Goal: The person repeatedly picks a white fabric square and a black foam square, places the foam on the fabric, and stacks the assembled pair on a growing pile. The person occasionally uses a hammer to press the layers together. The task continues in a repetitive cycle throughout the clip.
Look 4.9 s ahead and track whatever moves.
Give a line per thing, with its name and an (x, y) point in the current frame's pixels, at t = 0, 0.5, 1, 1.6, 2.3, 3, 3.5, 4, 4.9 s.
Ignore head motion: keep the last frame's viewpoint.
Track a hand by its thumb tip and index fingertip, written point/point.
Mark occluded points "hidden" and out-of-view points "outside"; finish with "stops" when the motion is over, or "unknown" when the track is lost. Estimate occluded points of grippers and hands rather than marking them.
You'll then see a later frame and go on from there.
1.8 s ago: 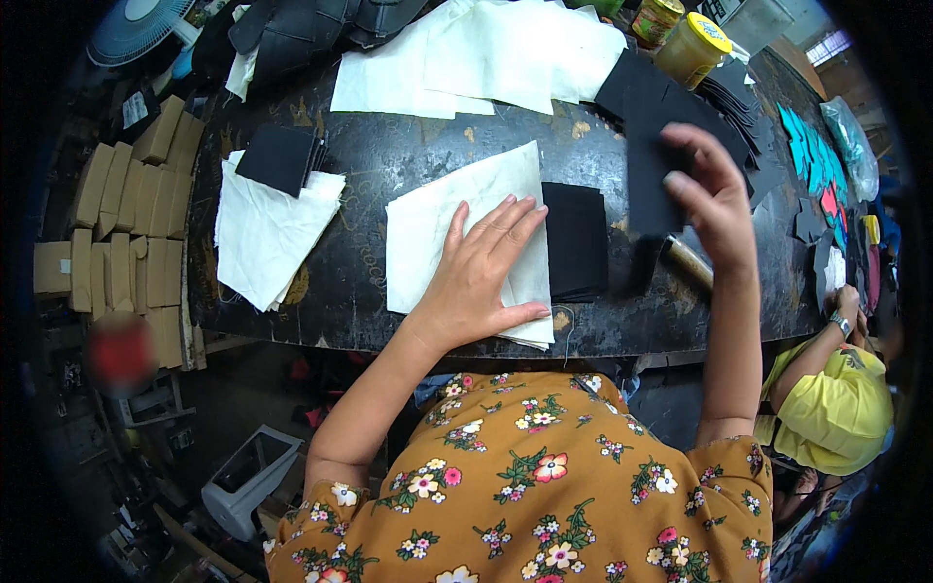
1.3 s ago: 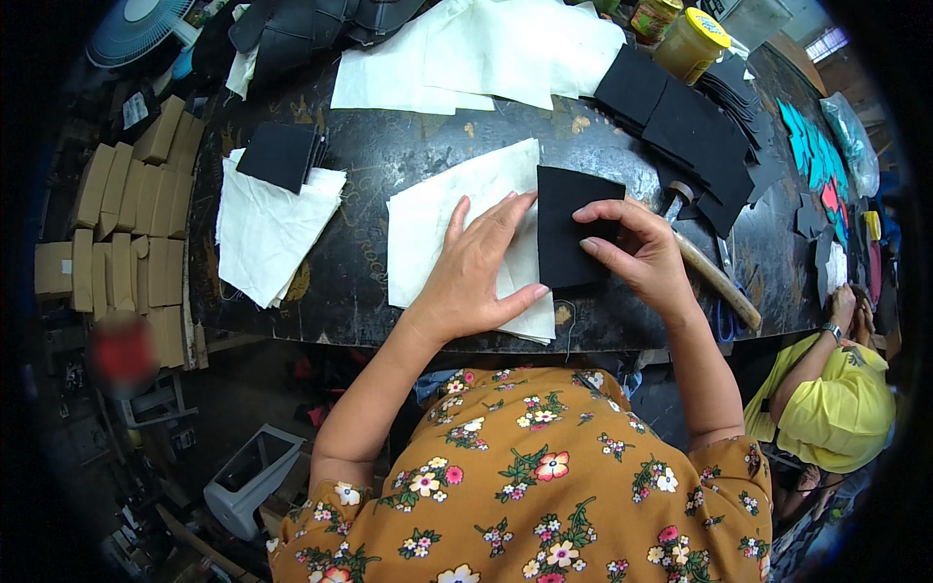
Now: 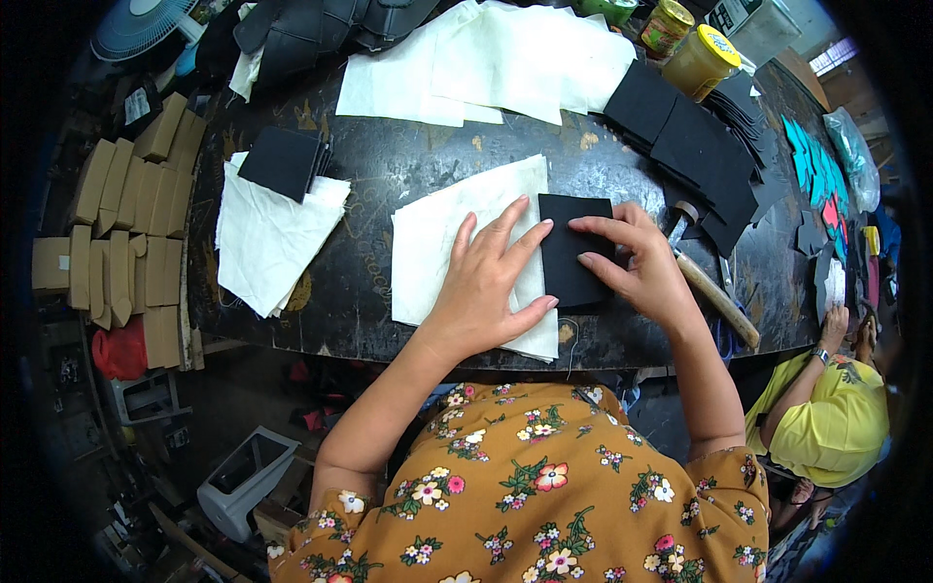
wooden-handled hammer: (704, 286) (702, 277) (620, 226) (640, 324) (676, 261) (695, 271) stops
black foam square: (576, 249) (577, 254) (577, 254) (577, 254) (585, 257) (272, 159) stops
stack of white fabric and black foam pieces: (477, 257) (477, 257) (477, 257) (477, 257) (492, 276) (273, 240) (264, 240) stops
white fabric square: hidden hidden hidden hidden hidden hidden (486, 63) (500, 58) (462, 221)
left hand: (547, 305)/(546, 222) (489, 213)/(471, 154) (494, 217)/(473, 160) (489, 213)/(466, 153) (491, 231)/(483, 199) (278, 183)/(209, 163) (437, 77)/(419, 52) (461, 29)/(455, 21) (406, 221)/(409, 172)
right hand: (595, 258)/(586, 221) (712, 298)/(725, 278) (633, 255)/(645, 234) (641, 333)/(651, 311) (697, 285)/(703, 265) (619, 274)/(613, 241) (573, 365)/(587, 352) (647, 179)/(636, 141) (689, 145)/(705, 115)

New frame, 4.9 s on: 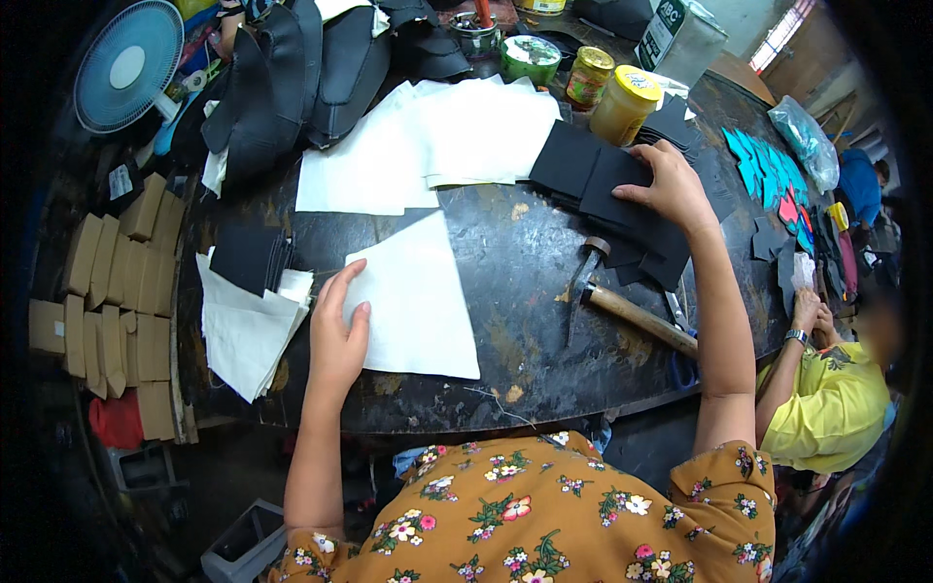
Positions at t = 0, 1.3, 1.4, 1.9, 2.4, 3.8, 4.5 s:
white fabric square: (414, 302) (416, 323) stops
black foam square: (630, 189) (550, 290) (503, 313) (485, 314) (488, 329) stops
white fabric square: hidden hidden hidden hidden hidden (455, 138) (438, 123)
left hand: (364, 307)/(363, 263) (455, 340)/(445, 286) (454, 336)/(444, 283) (463, 338)/(446, 282) (477, 360)/(443, 284) (411, 142)/(392, 124) (422, 87)/(410, 79)
right hand: (622, 190)/(636, 156) (581, 268)/(572, 228) (536, 295)/(527, 252) (513, 297)/(505, 264) (519, 315)/(512, 299) (530, 157)/(518, 138) (521, 146)/(505, 121)

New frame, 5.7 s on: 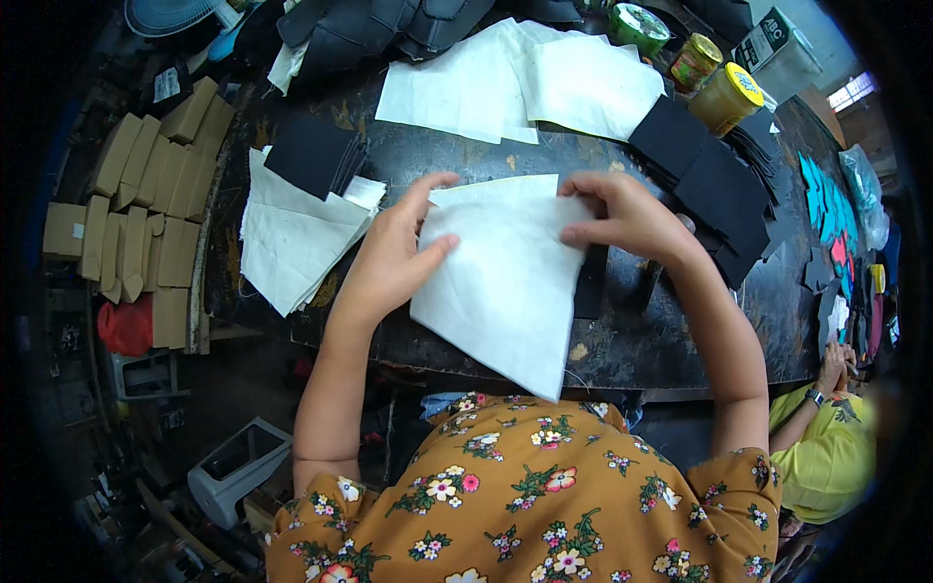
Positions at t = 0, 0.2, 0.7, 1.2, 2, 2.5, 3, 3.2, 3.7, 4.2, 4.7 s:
white fabric square: (503, 284) (490, 268) (487, 254) stops
black foam square: hidden hidden (723, 193) (713, 192) (733, 193) (747, 224) (582, 265) (579, 262) (572, 265) (571, 259) (588, 259)
left hand: (458, 241)/(455, 177) (434, 234)/(415, 175) (425, 227)/(397, 172) (450, 238)/(434, 189) (637, 221)/(653, 175) (606, 173)/(619, 141) (517, 277)/(528, 243) (528, 289)/(523, 240) (539, 315)/(524, 229) (538, 317)/(542, 259) (526, 202)/(521, 161)
right hand: (561, 236)/(562, 208) (544, 208)/(543, 177) (557, 196)/(562, 156) (722, 188)/(740, 182) (741, 187)/(746, 160) (757, 225)/(762, 184) (603, 265)/(590, 251) (601, 265)/(588, 251) (601, 282)/(583, 263) (592, 258)/(582, 232) (585, 244)/(581, 189)

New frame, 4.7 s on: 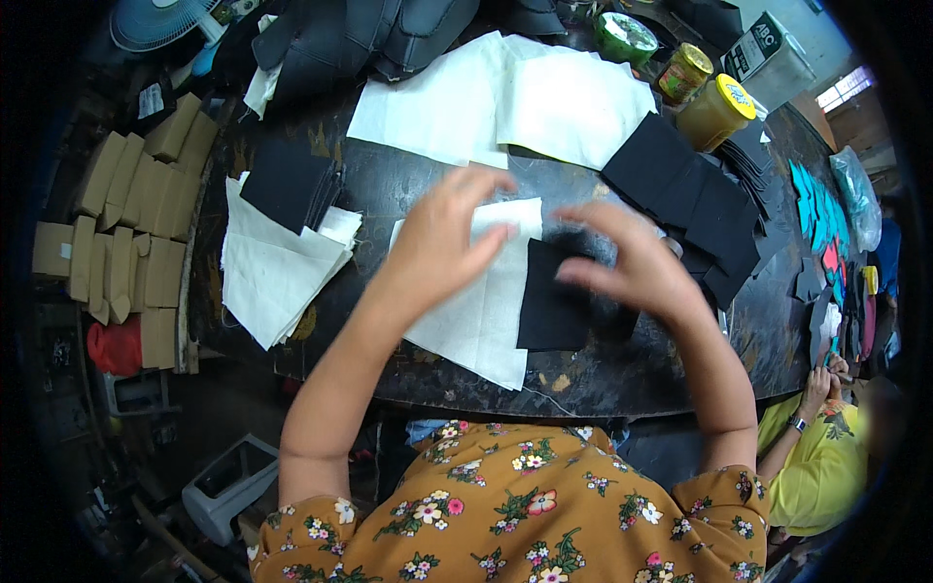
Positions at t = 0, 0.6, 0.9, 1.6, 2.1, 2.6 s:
white fabric square: (566, 111) (556, 109) (572, 100) outside (465, 349) (475, 284)
left hand: (505, 232)/(500, 189) (527, 74)/(524, 61) (539, 53)/(536, 48) outside (450, 249)/(474, 190) (455, 224)/(459, 207)
right hand: (567, 273)/(563, 217) (625, 126)/(610, 107) (625, 127)/(610, 107) (622, 124)/(610, 98) (615, 144)/(602, 119) (539, 258)/(545, 204)

